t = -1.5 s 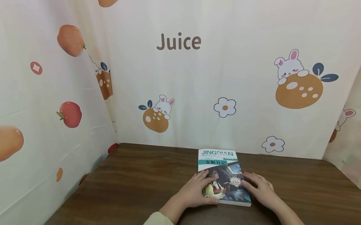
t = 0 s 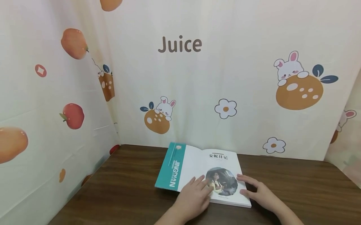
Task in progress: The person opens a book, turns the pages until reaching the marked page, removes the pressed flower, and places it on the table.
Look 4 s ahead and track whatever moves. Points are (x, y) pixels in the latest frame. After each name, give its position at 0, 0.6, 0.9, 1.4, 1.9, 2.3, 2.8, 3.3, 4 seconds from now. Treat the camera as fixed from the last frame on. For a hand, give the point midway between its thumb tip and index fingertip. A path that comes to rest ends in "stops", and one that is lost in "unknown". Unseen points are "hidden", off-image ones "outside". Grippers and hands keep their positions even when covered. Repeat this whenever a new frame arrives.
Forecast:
left hand: (213, 193) (221, 197) (221, 197) (214, 190) (199, 174) (212, 193) (219, 200) (218, 191) (201, 175)
right hand: (239, 186) (243, 191) (242, 186) (245, 180) (242, 182) (242, 184) (242, 188) (244, 180) (242, 182)

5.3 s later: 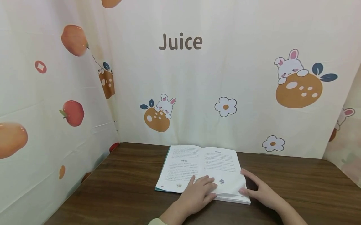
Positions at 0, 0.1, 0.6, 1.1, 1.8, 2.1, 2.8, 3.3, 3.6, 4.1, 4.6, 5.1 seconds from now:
left hand: (219, 194) (218, 193) (211, 178) (204, 179) (222, 198) (220, 196) (208, 178) (200, 176) (210, 186) (219, 196) (219, 196) (216, 191)
right hand: (242, 181) (243, 179) (242, 178) (242, 180) (241, 188) (241, 184) (246, 175) unknown

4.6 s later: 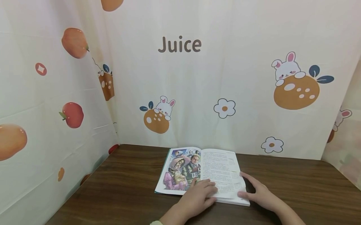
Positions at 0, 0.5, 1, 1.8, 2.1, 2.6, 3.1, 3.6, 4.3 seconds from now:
left hand: (218, 197) (215, 193) (210, 179) (207, 183) (215, 192) (217, 198) (216, 194) (211, 184) (200, 174)
right hand: (240, 184) (245, 174) (246, 174) (240, 183) (240, 184) (240, 187) (242, 179) (241, 182) unknown

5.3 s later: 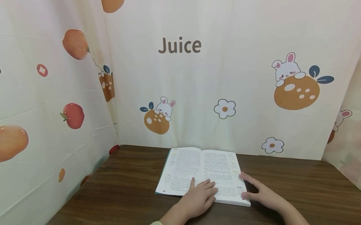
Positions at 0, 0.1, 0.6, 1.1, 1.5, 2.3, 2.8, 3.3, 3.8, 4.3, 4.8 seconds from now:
left hand: (218, 197) (219, 198) (218, 196) (203, 176) (199, 174) (218, 196) (218, 196) (214, 189) (202, 175) (213, 191) (219, 199)

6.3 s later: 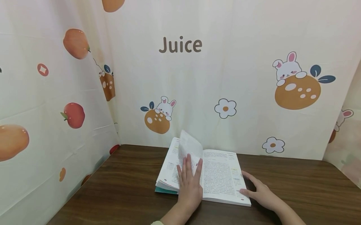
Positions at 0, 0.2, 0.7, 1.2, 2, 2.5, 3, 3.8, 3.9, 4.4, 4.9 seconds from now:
left hand: (198, 173) (200, 175) (209, 189) (218, 195) (211, 183) (202, 175) (211, 191) (219, 197) (218, 197) (213, 189) (205, 177)

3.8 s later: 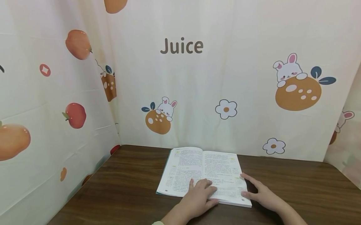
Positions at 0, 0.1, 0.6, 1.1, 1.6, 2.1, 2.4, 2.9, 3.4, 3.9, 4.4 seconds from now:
left hand: (219, 198) (219, 197) (213, 190) (206, 177) (207, 179) (218, 196) (219, 198) (220, 197) (210, 182) (204, 180) (208, 182)
right hand: (242, 185) (242, 185) (245, 177) (242, 183) (242, 183) (242, 184) (243, 185) (242, 183) (245, 177) (242, 184) (241, 184)

